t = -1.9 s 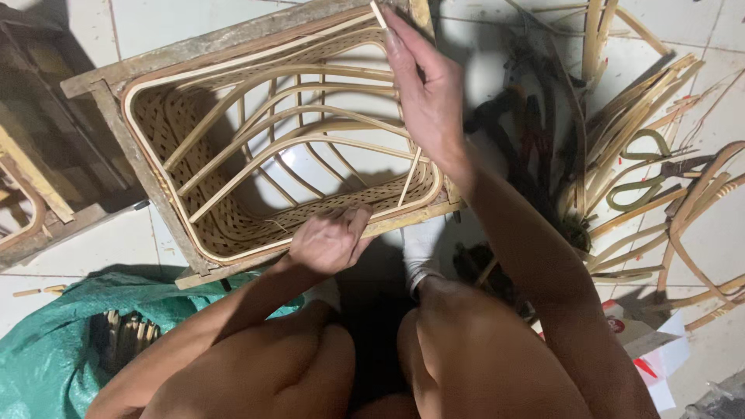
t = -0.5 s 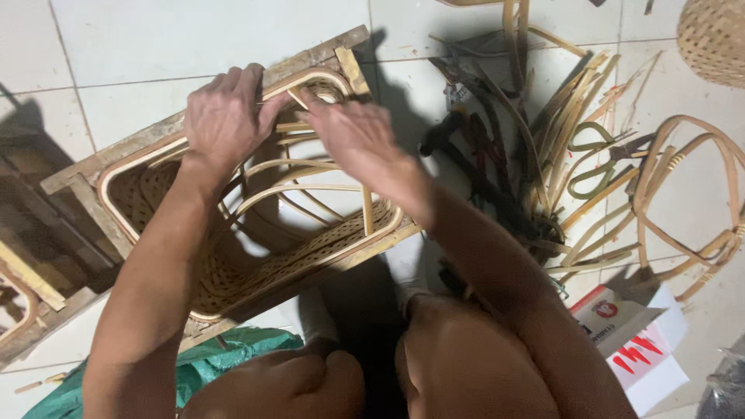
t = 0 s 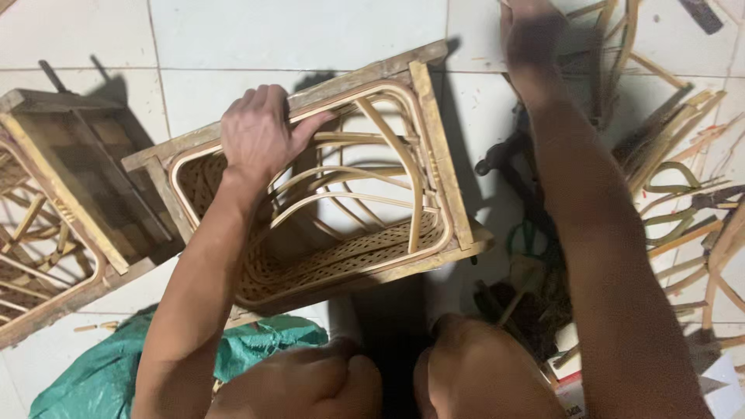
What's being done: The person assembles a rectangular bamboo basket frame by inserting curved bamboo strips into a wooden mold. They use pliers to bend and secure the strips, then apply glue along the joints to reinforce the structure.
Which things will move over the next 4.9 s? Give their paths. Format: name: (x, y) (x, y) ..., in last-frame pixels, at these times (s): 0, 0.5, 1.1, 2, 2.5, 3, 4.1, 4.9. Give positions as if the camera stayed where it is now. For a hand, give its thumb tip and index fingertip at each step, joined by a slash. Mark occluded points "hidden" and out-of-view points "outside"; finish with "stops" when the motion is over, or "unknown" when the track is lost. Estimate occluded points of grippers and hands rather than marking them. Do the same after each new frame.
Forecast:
wooden mold with woven basket: (312, 192) (300, 181) (293, 181) (302, 190) (283, 186) (300, 166) (300, 173) (309, 176)
curved bamboo strip: hidden (410, 215) (363, 198) (362, 186) (364, 165) stops
curved bamboo strip: hidden hidden hidden hidden hidden (541, 131) (314, 180) (322, 173)
left hand: (326, 118)/(277, 119) (355, 285)/(346, 246) (351, 281)/(346, 254) (291, 112)/(324, 92) (273, 312)/(286, 272) (278, 283)/(296, 263) (334, 253)/(342, 239) (273, 111)/(268, 80)
right hand: outside (406, 94)/(395, 93) (327, 119)/(321, 91) (315, 146)/(317, 114) outside (562, 27)/(562, 20) (302, 138)/(308, 97) (297, 132)/(294, 99)

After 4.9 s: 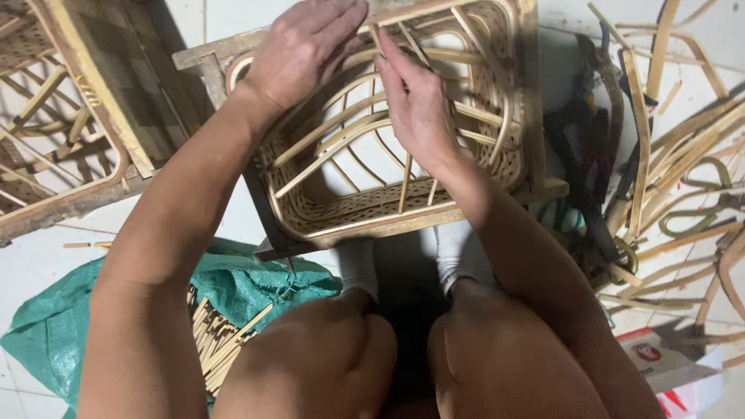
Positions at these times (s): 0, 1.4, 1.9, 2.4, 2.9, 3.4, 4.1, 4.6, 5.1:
wooden mold with woven basket: (378, 122) (378, 121) (382, 132) (402, 141) (395, 134) (369, 108) (398, 116) (392, 120) (412, 114)
curved bamboo strip: (405, 116) (423, 110) stops
curved bamboo strip: hidden hidden (380, 136) (391, 155) (374, 151) (382, 116) stops
curved bamboo strip: hidden hidden hidden hidden hidden hidden (345, 125) (344, 136) (357, 140)
left hand: (357, 44)/(362, 8) (312, 240)/(336, 221) (335, 233)/(345, 227) (323, 100)/(342, 54) (297, 90)/(329, 63) (298, 266)/(303, 219) (317, 243)/(329, 221) (300, 196)/(305, 187) (269, 95)/(297, 50)

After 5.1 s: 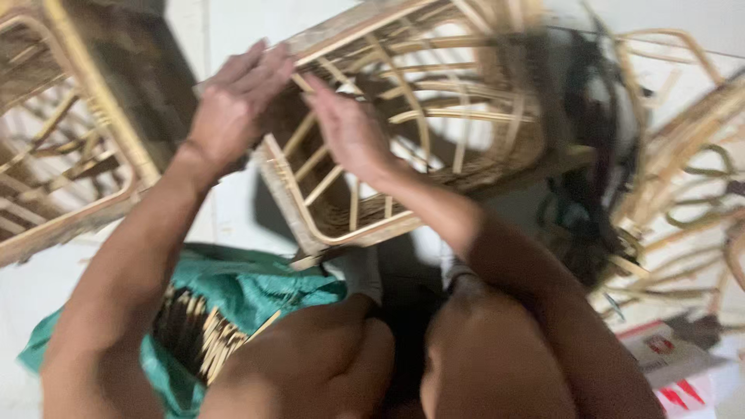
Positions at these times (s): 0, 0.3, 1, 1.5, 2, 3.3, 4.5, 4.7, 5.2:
wooden mold with woven basket: (396, 116) (389, 120) (383, 78) (387, 86) (389, 87) (383, 91) (388, 111) (400, 113) (396, 105)
curved bamboo strip: (347, 145) (331, 155) hidden hidden hidden hidden hidden hidden hidden
curved bamboo strip: hidden hidden hidden hidden hidden (668, 133) (454, 85) (353, 98) (356, 114)
left hand: (260, 111)/(282, 66) (262, 113)/(280, 71) (327, 230)/(334, 205) (319, 226)/(324, 203) (330, 231)/(331, 206) (313, 228)/(309, 199) (360, 218)/(349, 183) (376, 190)/(379, 184) (329, 231)/(342, 204)
right hand: (314, 107)/(307, 82) (302, 117)/(291, 88) (699, 128)/(704, 118) (609, 137)/(615, 140) (599, 133)/(603, 135) (657, 133)/(658, 141) (476, 95)/(473, 85) (369, 109)/(367, 81) (318, 58)/(309, 31)

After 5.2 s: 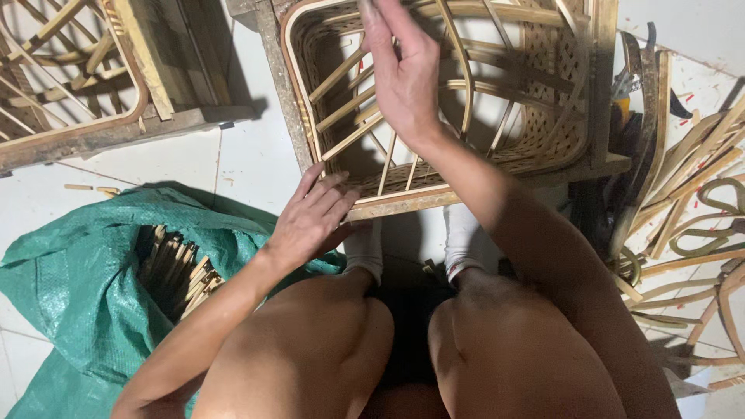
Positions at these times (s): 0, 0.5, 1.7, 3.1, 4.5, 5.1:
wooden mold with woven basket: (436, 93) (461, 102) (425, 93) (392, 63) (362, 2) (360, 9)
curved bamboo strip: (392, 93) (402, 111) outside stops
ball-peen hammer: hidden hidden (585, 179) outside (534, 20) outside
left hand: (334, 213)/(355, 186) (345, 48)/(360, 5) (342, 228)/(376, 202) (307, 173)/(311, 164) (289, 106)/(268, 69) (288, 112)/(264, 77)
right hand: (371, 17)/outside (376, 57)/(377, 22) (565, 175)/(583, 167) outside (506, 56)/(509, 58) outside

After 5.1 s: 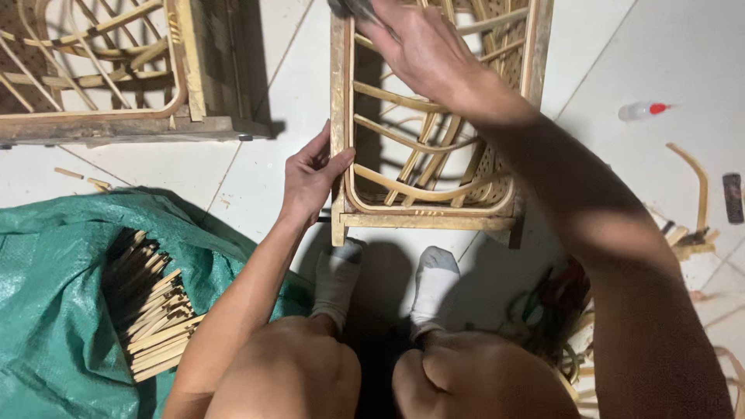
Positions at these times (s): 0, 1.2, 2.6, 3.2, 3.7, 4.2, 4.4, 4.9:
wooden mold with woven basket: (433, 99) (438, 122) (450, 135) (456, 126) (457, 114) (462, 114) (458, 104) (459, 95)
ball-peen hammer: (378, 26) (427, 262) (432, 273) (411, 251) (559, 243) (513, 265) (522, 255) (584, 185)
left hand: (352, 157)/(336, 124) (372, 238)/(349, 187) (320, 171)/(352, 165) (369, 205)/(361, 172) (406, 229)/(435, 213) (394, 226)/(440, 212) (401, 232)/(440, 217) (405, 233)/(436, 217)
right hand: (368, 21)/(359, 4) (428, 269)/(429, 229) (424, 279)/(425, 241) (416, 266)/(413, 231) (556, 262)/(565, 234) (510, 270)/(518, 240) (524, 267)/(525, 238) (577, 201)/(581, 175)

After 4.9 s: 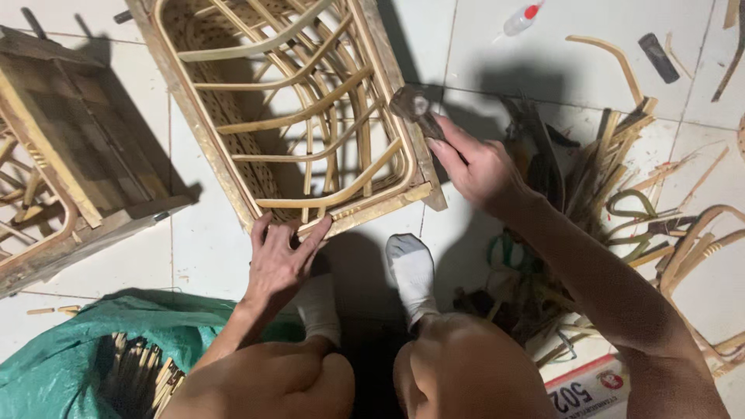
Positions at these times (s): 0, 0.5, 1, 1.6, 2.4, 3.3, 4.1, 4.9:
wooden mold with woven basket: (291, 99) (289, 95) (289, 97) (292, 104) (279, 103) (267, 99) (285, 92) (299, 133)
ball-peen hammer: (440, 132) (407, 56) outside outside outside (116, 18) (285, 245) (466, 265)
left hand: (313, 247)/(326, 223) (317, 246)/(323, 222) (305, 246)/(287, 224) (243, 206)/(225, 185) (232, 201)/(213, 177) (226, 200)/(210, 177) (235, 260)/(242, 242) (316, 270)/(300, 241)
right hand: (439, 151)/(434, 123) (412, 60)/(404, 48) outside outside outside (103, 22)/(119, 18) (294, 266)/(274, 230) (458, 271)/(468, 259)

